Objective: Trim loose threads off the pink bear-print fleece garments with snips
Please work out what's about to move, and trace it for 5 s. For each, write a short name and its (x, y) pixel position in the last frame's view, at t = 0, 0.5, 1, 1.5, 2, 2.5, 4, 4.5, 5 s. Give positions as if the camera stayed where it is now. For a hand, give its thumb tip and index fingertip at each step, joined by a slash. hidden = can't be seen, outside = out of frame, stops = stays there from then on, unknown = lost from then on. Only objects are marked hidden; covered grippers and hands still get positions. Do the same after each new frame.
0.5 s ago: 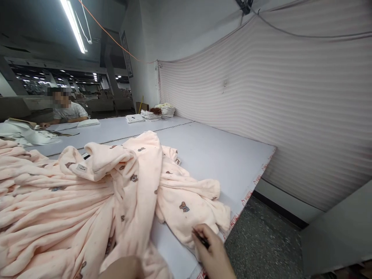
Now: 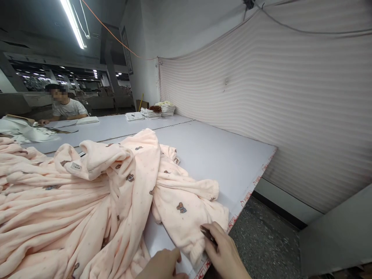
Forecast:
black thread snips: (209, 236) (209, 233) (206, 239) (197, 237) (195, 235) (194, 232) (205, 214) (192, 220) (193, 210)
pink bear-print fleece garments: (145, 194) (146, 194) (145, 195) (145, 195) (144, 195) (144, 196) (148, 190) (147, 190) (147, 186)
left hand: (181, 278)/(182, 268) (190, 258)/(177, 239) (181, 244)/(187, 230) (175, 236)/(186, 222) (175, 229)/(185, 227) (174, 240)/(177, 240) (177, 225)/(175, 212) (172, 226)/(174, 211) (173, 204)/(181, 210)
right hand: (212, 243)/(201, 230) (199, 228)/(197, 238) (200, 233)/(199, 227) (194, 238)/(189, 225) (191, 235)/(184, 225) (193, 235)/(189, 235) (199, 212)/(198, 212) (191, 221)/(187, 216) (189, 210)/(190, 211)

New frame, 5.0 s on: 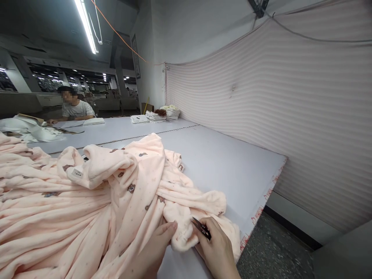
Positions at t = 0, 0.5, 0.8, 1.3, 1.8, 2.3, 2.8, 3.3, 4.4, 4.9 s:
black thread snips: (201, 228) (197, 235) (205, 238) (200, 221) (193, 233) (192, 229) (192, 231) (188, 227) (189, 232) (194, 234)
left hand: (180, 221)/(188, 228) (174, 216)/(182, 217) (127, 193)/(137, 184) (151, 251)/(154, 243) (171, 230)/(174, 233) (172, 229)/(176, 230) (166, 227)/(172, 219) (168, 228)/(173, 220) (170, 223)/(176, 222) (160, 251)/(163, 254)
right hand: (197, 228)/(198, 229) (193, 233)/(189, 229) (198, 239)/(195, 233) (194, 222)/(194, 227) (192, 235)/(187, 224) (190, 228)/(183, 225) (186, 229)/(182, 225) (185, 224)/(180, 220) (185, 232)/(181, 225) (194, 233)/(190, 229)

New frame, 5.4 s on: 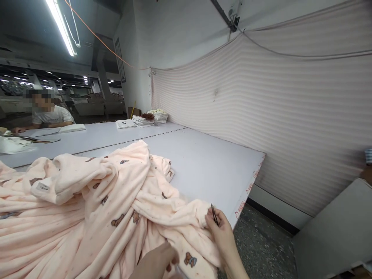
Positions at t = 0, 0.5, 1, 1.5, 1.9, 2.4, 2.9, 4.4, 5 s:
black thread snips: (216, 216) (215, 250) (213, 238) (206, 253) (203, 257) (227, 244) (240, 245) (219, 252) (208, 263)
left hand: (182, 264)/(184, 256) (193, 253)/(196, 242) (193, 242)/(200, 252) (185, 238)/(196, 237) (188, 239)/(198, 243) (188, 268)/(193, 263) outside/(204, 264) (196, 249)/(199, 254) (176, 264)/(179, 263)
right hand: (206, 214)/(207, 211) (213, 253)/(209, 237) (213, 241)/(212, 238) (202, 253)/(195, 242) (201, 256)/(194, 242) (226, 243)/(221, 242) (227, 244)/(221, 233) (212, 249)/(207, 240) (210, 262)/(201, 255)

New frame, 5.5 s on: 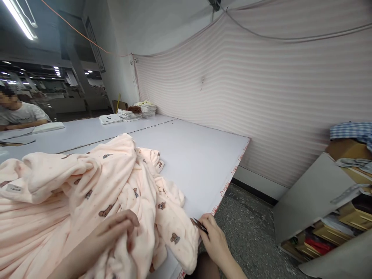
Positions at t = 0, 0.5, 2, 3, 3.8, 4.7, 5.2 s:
black thread snips: (200, 226) (193, 232) (184, 226) (198, 192) (181, 208) (182, 205) (178, 211)
pink bear-print fleece garments: (123, 198) (121, 199) (117, 202) (123, 192) stops
left hand: (134, 225)/(136, 232) (170, 251)/(176, 241) (152, 242)/(153, 244) unknown
right hand: (202, 228)/(196, 225) (185, 233)/(182, 237) (174, 228)/(173, 220) (192, 193)/(190, 193) (176, 207)/(174, 201) (180, 207)/(180, 207) (173, 211)/(169, 204)

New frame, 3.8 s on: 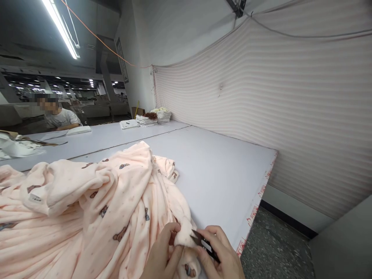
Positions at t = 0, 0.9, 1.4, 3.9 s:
black thread snips: (205, 245) (204, 238) (199, 246) (133, 158)
pink bear-print fleece garments: (137, 209) (135, 211) (135, 213) (107, 173)
left hand: (181, 240)/(183, 234) (182, 235)/(183, 251) (180, 230)/(184, 242) (61, 185)/(55, 188)
right hand: (198, 243)/(195, 232) (202, 239)/(201, 240) (193, 246)/(188, 234) (127, 156)/(123, 161)

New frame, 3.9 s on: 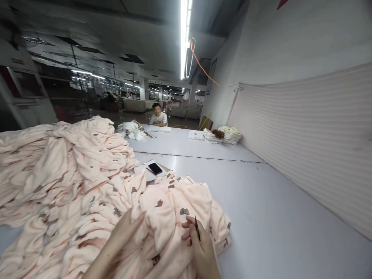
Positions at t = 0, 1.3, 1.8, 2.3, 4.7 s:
black thread snips: (197, 229) (227, 214) (230, 224) (240, 243) (216, 218)
pink bear-print fleece garments: (171, 225) (178, 222) (184, 215) (193, 214) (183, 218)
left hand: (145, 212)/(141, 206) (128, 250)/(135, 248) (174, 236)/(180, 222) (207, 238)/(208, 231) (180, 210)/(181, 204)
right hand: (193, 227)/(187, 220) (219, 212)/(219, 212) (226, 222)/(224, 215) (228, 238)/(225, 243) (209, 214)/(206, 211)

